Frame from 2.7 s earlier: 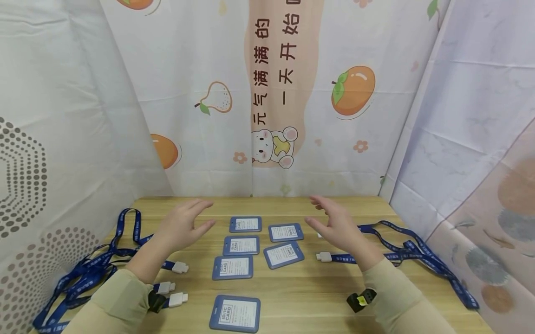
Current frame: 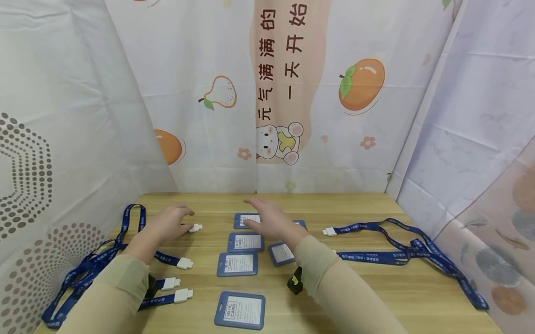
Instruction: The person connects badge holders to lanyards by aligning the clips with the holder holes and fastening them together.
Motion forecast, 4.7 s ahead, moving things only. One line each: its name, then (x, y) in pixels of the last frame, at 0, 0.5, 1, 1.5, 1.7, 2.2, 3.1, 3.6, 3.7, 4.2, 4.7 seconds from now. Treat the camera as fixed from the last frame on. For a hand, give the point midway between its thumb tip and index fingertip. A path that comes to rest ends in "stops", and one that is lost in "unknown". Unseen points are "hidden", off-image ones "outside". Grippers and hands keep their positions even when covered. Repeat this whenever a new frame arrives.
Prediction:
left hand: (196, 222) (199, 225) (197, 230) (195, 232) (194, 233) (198, 232) (205, 230) stops
right hand: (247, 213) (245, 215) (245, 219) (246, 221) (246, 221) (249, 213) (256, 192) (260, 201) (260, 204) (261, 218) (262, 224)

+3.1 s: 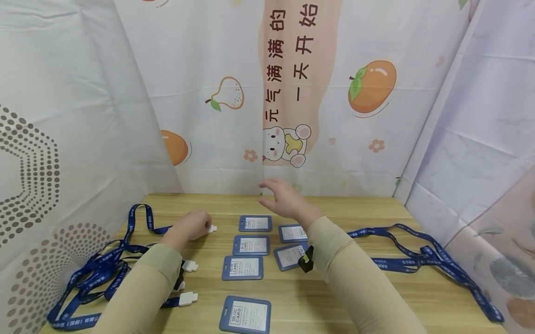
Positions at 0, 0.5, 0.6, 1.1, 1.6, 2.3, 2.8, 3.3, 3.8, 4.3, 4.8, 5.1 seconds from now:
blue lanyard with white clip: (153, 229) (154, 229) (153, 229) (154, 229) (154, 228) (156, 229) (158, 228) (159, 226) (163, 223) (165, 223) stops
left hand: (210, 232) (211, 231) (211, 231) (211, 231) (211, 231) (215, 229) (219, 228) (222, 227) (227, 227) stops
right hand: (263, 194) (266, 203) (267, 207) (266, 221) (268, 227) (268, 228) (267, 229) (266, 229) stops

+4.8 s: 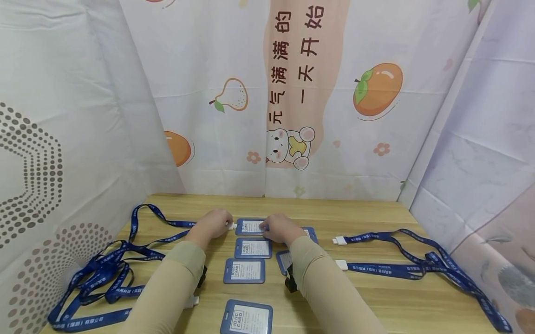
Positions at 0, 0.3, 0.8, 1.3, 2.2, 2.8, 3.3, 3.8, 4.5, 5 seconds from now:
left hand: (233, 228) (232, 229) (232, 231) (233, 231) (232, 230) (232, 231) (233, 230) (233, 230) (237, 222) (247, 215)
right hand: (265, 233) (265, 234) (265, 234) (265, 234) (260, 235) (260, 235) (260, 235) (260, 234) (260, 223) (262, 213)

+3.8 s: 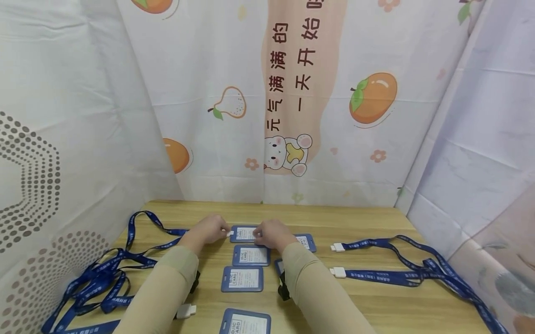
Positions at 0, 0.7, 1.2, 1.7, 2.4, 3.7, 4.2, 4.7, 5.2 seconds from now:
left hand: (231, 236) (235, 228) (245, 221) (240, 223) (224, 236) (197, 260) (193, 268) (190, 271) (192, 276)
right hand: (258, 240) (258, 229) (260, 219) (260, 220) (251, 232) (234, 251) (229, 257) (226, 261) (227, 265)

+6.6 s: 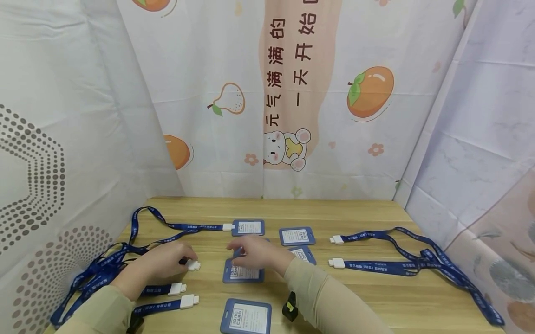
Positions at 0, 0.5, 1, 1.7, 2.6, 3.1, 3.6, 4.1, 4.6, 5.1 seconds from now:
blue badge holder: (238, 251) (238, 251) (238, 251) (238, 251) (238, 251) (238, 251) (238, 251) (253, 251) stops
blue lanyard with white clip: (184, 262) (190, 257) (144, 252) (150, 252) stops
left hand: (194, 270) (200, 263) (210, 256) (219, 251) stops
right hand: (232, 259) (237, 251) (244, 244) (256, 237) (265, 226) (268, 238) (266, 250) (267, 255) stops

